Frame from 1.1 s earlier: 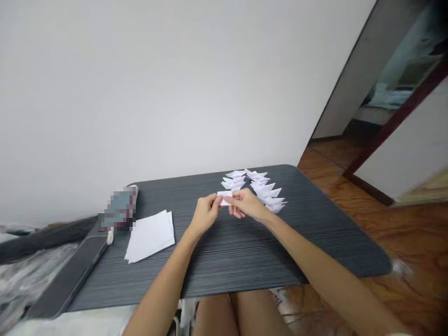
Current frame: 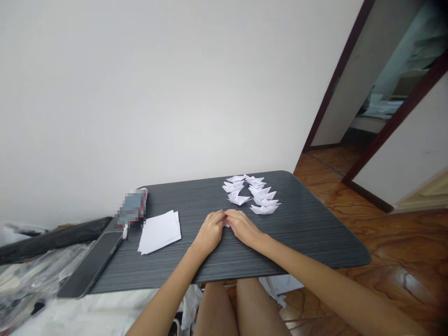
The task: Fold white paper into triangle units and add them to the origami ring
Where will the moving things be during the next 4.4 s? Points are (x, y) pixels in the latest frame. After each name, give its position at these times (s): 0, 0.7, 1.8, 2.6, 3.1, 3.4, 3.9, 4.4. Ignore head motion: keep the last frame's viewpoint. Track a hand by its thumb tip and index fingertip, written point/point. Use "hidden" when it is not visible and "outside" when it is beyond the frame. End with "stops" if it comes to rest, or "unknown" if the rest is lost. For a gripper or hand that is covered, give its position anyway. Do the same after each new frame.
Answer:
folded white paper boat: (227, 222) (226, 222) (223, 216) (224, 207) stops
left hand: (226, 224)/(228, 224) (221, 239)/(229, 224) (225, 216)/(225, 210) (221, 208)/(223, 210) (222, 210)/(225, 210) stops
right hand: (229, 221)/(223, 223) (236, 236)/(223, 223) (228, 215)/(226, 210) (227, 207)/(223, 210) (226, 208)/(224, 210) (226, 209)/(222, 207) stops

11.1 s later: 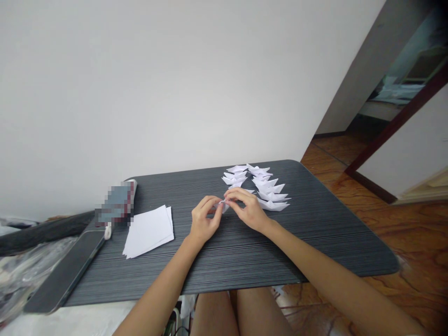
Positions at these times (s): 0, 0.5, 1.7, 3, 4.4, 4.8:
folded white paper boat: (225, 205) (226, 209) (228, 212) (226, 200) (217, 195) (224, 203)
left hand: (222, 206)/(225, 204) (224, 208)/(227, 203) (225, 212)/(230, 212) (220, 204)/(220, 202) (217, 198)/(215, 186) (222, 203)/(232, 195)
right hand: (229, 202)/(225, 204) (231, 203)/(226, 207) (231, 206)/(226, 209) (236, 194)/(231, 194) (227, 206)/(220, 199) (231, 199)/(226, 188)

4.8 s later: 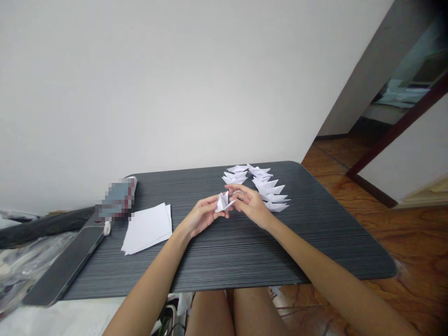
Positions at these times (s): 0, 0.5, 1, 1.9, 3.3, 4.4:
left hand: (221, 202)/(231, 195) (221, 200)/(226, 197) (215, 197)/(227, 204) (222, 204)/(224, 205) (220, 205)/(224, 202) (219, 204)/(220, 208)
right hand: (231, 198)/(226, 187) (226, 208)/(229, 200) (227, 201)/(226, 196) (227, 201)/(225, 204) (233, 200)/(223, 201) (230, 199)/(229, 205)

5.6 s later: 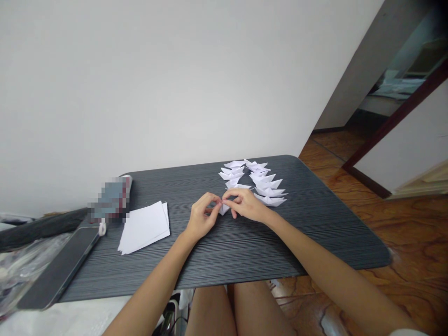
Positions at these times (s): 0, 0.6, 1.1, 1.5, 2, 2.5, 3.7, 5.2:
folded white paper boat: (224, 207) (222, 201) (219, 198) (221, 202) (218, 197) (219, 199) stops
left hand: (221, 205)/(223, 205) (213, 199)/(215, 200) (210, 197)/(211, 198) (214, 200)/(216, 201) (205, 195)/(207, 196) (209, 197)/(208, 199) (220, 212)/(226, 208) (222, 206)/(220, 199)
right hand: (224, 202)/(223, 205) (228, 192)/(223, 194) (227, 204)/(215, 193) (224, 206)/(218, 200) (225, 199)/(229, 197) (226, 202)/(224, 199) (227, 206)/(225, 209) (225, 203)/(222, 192)

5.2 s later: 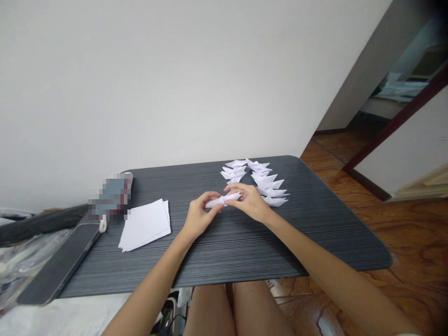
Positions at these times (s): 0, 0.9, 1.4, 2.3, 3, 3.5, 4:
folded white paper boat: (223, 200) (224, 206) (224, 208) (226, 211) (224, 209) (225, 211) (223, 199)
left hand: (223, 205)/(221, 198) (228, 211)/(227, 212) (227, 210)/(229, 208) (228, 209)/(228, 212) (226, 213)/(223, 218) (221, 210)/(220, 222) (212, 201)/(214, 205)
right hand: (226, 202)/(224, 191) (226, 209)/(226, 211) (226, 210)/(226, 212) (224, 208)/(229, 219) (226, 214)/(228, 217) (230, 208)/(229, 216) (233, 195)/(233, 205)

